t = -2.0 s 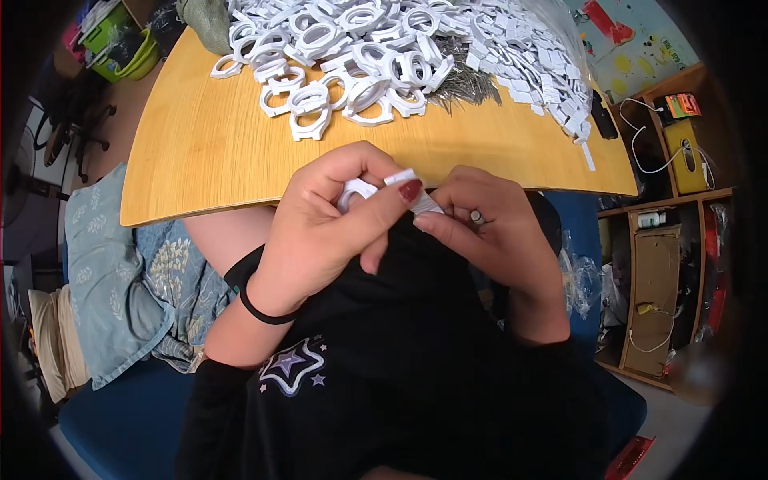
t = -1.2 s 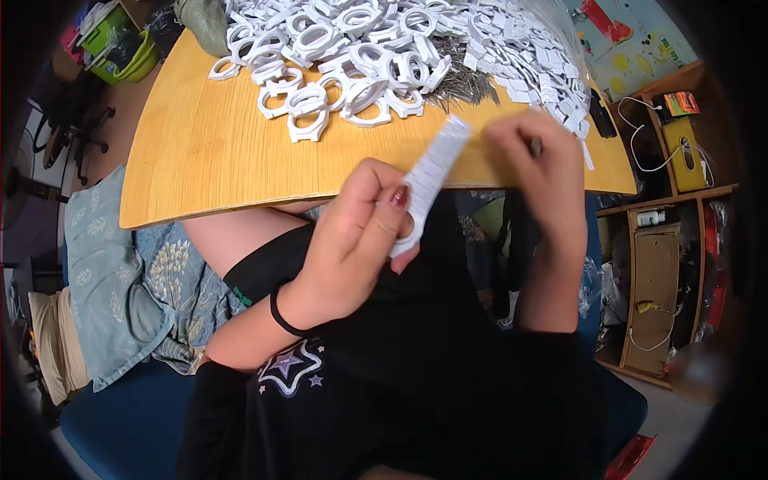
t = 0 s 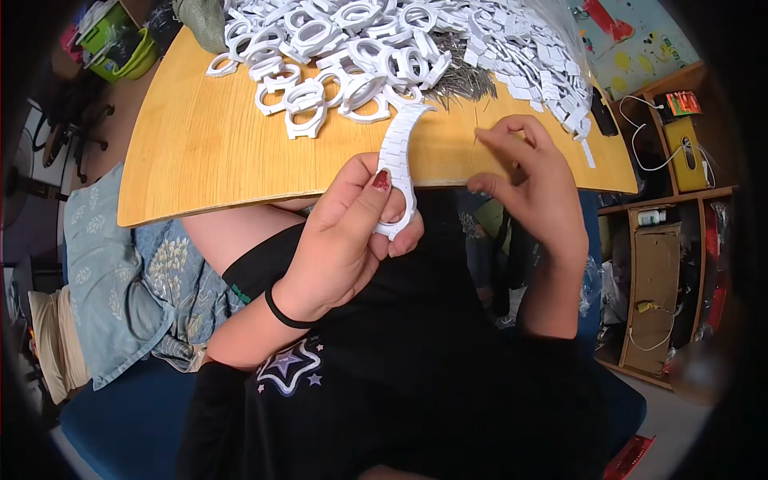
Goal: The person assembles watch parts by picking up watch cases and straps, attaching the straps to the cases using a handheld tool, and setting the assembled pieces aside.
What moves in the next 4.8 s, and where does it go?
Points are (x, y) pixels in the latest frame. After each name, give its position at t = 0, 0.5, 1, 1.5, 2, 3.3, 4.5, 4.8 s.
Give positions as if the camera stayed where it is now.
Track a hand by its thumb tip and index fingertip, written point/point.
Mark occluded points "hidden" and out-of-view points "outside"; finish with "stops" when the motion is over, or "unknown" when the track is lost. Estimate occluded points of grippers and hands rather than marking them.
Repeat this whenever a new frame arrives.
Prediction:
white watch case: (395, 209) (396, 212) (400, 217) (399, 216) (411, 221) (385, 232) (397, 206) (399, 221)
white watch strap: (398, 138) (400, 137) (409, 142) (425, 145) (439, 220) hidden (449, 125) (420, 144)
small pin pusher tool: (517, 172) (507, 195) (494, 218) (503, 218) (496, 191) hidden (512, 186) (479, 213)
thin metal pin: (476, 124) (435, 166) (420, 192) (427, 200) (432, 198) (405, 218) (431, 188) (427, 192)
left hand: (386, 177)/(406, 175) (386, 177)/(409, 172) (388, 183)/(413, 178) (400, 196)/(413, 189) (411, 193)/(409, 214) (380, 202)/(390, 198) (390, 193)/(406, 177) (393, 203)/(398, 182)
right hand: (473, 185)/(492, 140) (445, 184)/(444, 170) (432, 207)/(428, 190) (434, 216)/(447, 192) (632, 216)/(562, 158) (464, 241)/(478, 237) (451, 168)/(444, 174) (418, 199)/(417, 197)

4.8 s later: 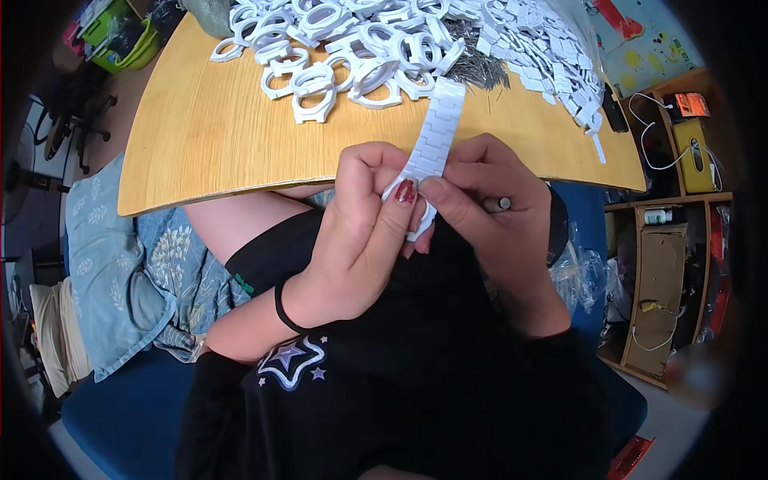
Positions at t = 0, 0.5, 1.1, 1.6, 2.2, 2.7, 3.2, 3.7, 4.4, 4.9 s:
white watch case: (413, 210) (406, 207) (413, 223) (419, 202) (426, 217) (418, 216) (424, 226) (418, 208) (407, 214) (402, 211)
white watch strap: (437, 130) (424, 129) (435, 147) (441, 141) (466, 264) (390, 280) (385, 277) (407, 256) (383, 264) (379, 264)
white watch strap: hidden hidden hidden hidden hidden (528, 139) (437, 178) (462, 144) (425, 141) (415, 138)
white watch strap: hidden hidden hidden hidden hidden (508, 118) (555, 115) stops
white watch case: hidden hidden hidden hidden hidden hidden (478, 89) (478, 89) (471, 84) (462, 79)
small pin pusher tool: (497, 204) (515, 214) (501, 185) (492, 188) (539, 184) (555, 183) (537, 197) (512, 217) (520, 135) (513, 138)
thin metal pin: (442, 180) (435, 188) (443, 202) hidden hidden hidden hidden hidden hidden hidden
left hand: (407, 191)/(412, 168) (393, 170)/(409, 167) (413, 188)/(419, 212) (414, 169)/(421, 190) (426, 234)/(422, 185) (431, 205)/(445, 201) (421, 184)/(451, 189) (419, 194)/(429, 189) (397, 178)/(405, 186) (394, 175)/(407, 177)
right hand: (434, 187)/(432, 185) (449, 201)/(457, 197) (452, 197)/(466, 171) (622, 210)/(576, 215) (580, 90)/(573, 114) (532, 182)/(545, 164) (469, 224)/(485, 216) (445, 195)/(460, 191) (497, 119)/(499, 107) (489, 120)/(486, 104)

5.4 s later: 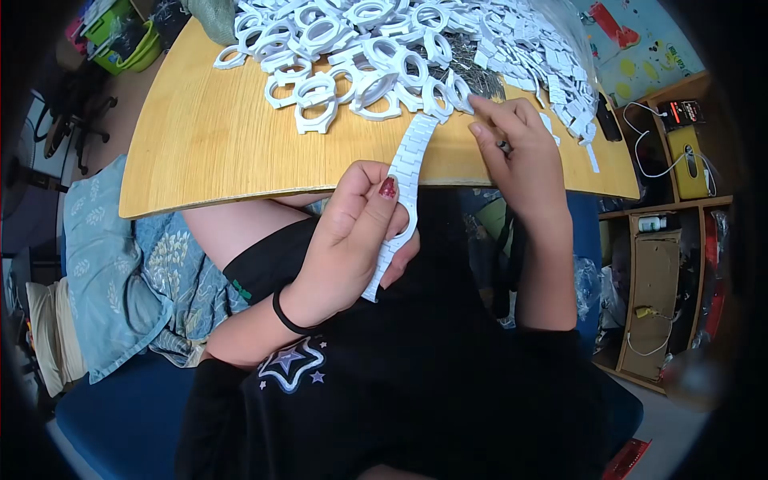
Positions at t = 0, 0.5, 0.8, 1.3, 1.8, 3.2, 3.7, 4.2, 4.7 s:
white watch case: (400, 221) (401, 221) (395, 216) (405, 218) (403, 220) (411, 214) (143, 115) stops
white watch strap: (377, 272) (378, 272) (370, 275) (371, 280) (368, 279) (366, 276) (129, 118) stops
white watch strap: (412, 152) (411, 154) (401, 147) (416, 148) (416, 150) (435, 154) (169, 116) stops
white watch case: (314, 90) (314, 90) (314, 90) (314, 90) (314, 90) (314, 90) (314, 90) (395, 164) (422, 203)
white watch strap: (550, 128) (550, 128) (550, 128) (550, 128) (550, 128) (550, 128) (550, 128) (546, 125) (511, 166)
small pin pusher tool: (504, 146) (496, 146) (503, 166) (519, 217) (508, 237) (446, 182) (540, 164) (565, 142) (552, 158)
thin metal pin: hidden hidden (460, 124) (437, 199) (428, 203) hidden hidden hidden hidden
left hand: (389, 186)/(403, 187) (390, 186)/(404, 186) (385, 182)/(403, 181) (398, 190)/(413, 194) (394, 194)/(418, 185) (415, 184)/(408, 212) (283, 124)/(301, 82) (379, 189)/(374, 142) (432, 206)/(443, 193)
right hand: (482, 131)/(484, 112) (474, 128)/(473, 117) (457, 173)/(469, 150) (454, 207)/(462, 188) (437, 209)/(456, 212) (589, 147)/(544, 199) (574, 99)/(562, 102) (551, 132)/(563, 138) (530, 144)/(541, 148)

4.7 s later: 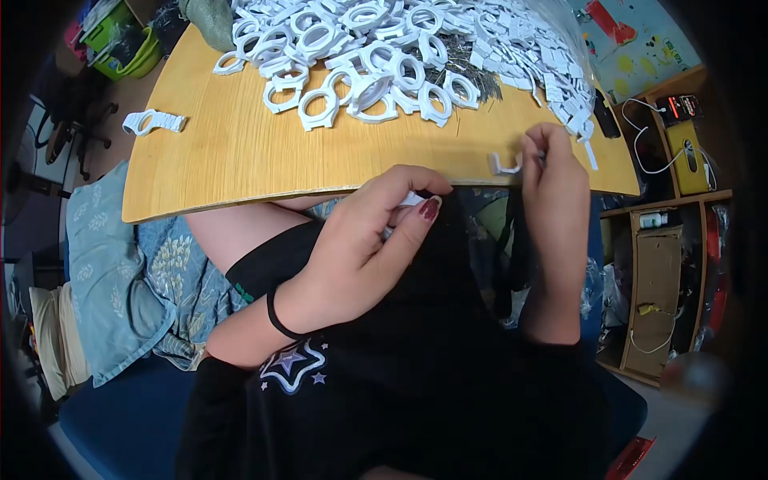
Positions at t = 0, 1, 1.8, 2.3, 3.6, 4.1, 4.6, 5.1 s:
white watch case: (419, 204) (405, 238) (395, 234) (388, 222) (399, 217) (409, 234) (413, 207) (441, 250)
white watch strap: (506, 166) (415, 166) (416, 164) (400, 149) (431, 158) (420, 152) (417, 163) (458, 292)
small pin pusher tool: (549, 156) (497, 212) (499, 166) hidden (505, 221) (543, 179) (430, 184) (455, 196)
thin metal pin: hidden hidden (456, 121) (427, 186) (430, 207) hidden hidden hidden
left hand: (427, 207)/(438, 193) (409, 193)/(423, 207) (390, 192)/(396, 200) (380, 179)/(401, 184) (404, 201)/(411, 191) (410, 191)/(414, 224) (413, 177)/(425, 184) (439, 261)/(443, 225)
right hand: (526, 143)/(537, 147) (433, 206)/(446, 197) (457, 170)/(470, 137) (447, 197)/(452, 178) (436, 216)/(453, 194) (508, 197)/(519, 177) (571, 136)/(514, 197) (551, 80)/(555, 106)

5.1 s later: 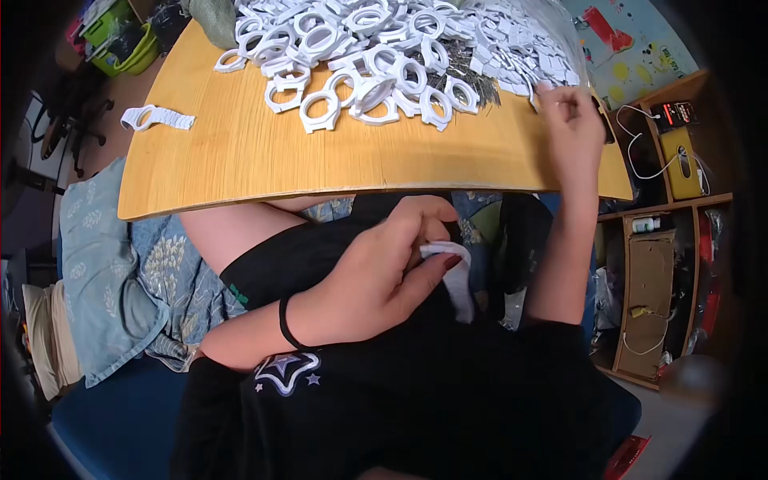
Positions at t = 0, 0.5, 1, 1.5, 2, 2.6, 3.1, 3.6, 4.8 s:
white watch case: (442, 251) (356, 180) (389, 208) (410, 227) (398, 214) (403, 214) (402, 214) (406, 213) (417, 214)
white watch strap: (460, 292) (341, 302) (353, 288) (364, 279) (375, 269) (374, 270) (373, 270) hidden (381, 276)
white watch strap: (542, 96) (491, 178) (424, 172) (458, 167) (406, 143) (416, 147) (415, 146) (443, 150) (441, 161)
small pin pusher tool: (458, 198) (477, 210) (493, 219) (500, 220) (502, 213) (506, 205) (501, 218) (505, 219) (456, 189)
thin metal pin: hidden hidden hidden hidden (462, 153) (440, 191) (428, 195) hidden hidden
left hand: (440, 262)/(444, 227) (394, 175)/(399, 127) (405, 180)/(409, 188) (414, 210)/(417, 200) (390, 179)/(404, 185) (398, 188)/(417, 185) (395, 191)/(417, 181) (408, 208)/(413, 192) (422, 181)/(416, 212)
right hand: (549, 87)/(553, 113) (547, 171)/(547, 145) (430, 226)/(443, 217) (434, 223)/(441, 211) (462, 194)/(473, 174) (451, 183)/(456, 179) (436, 204)/(440, 196) (438, 214)/(441, 206) (595, 155)/(546, 210)

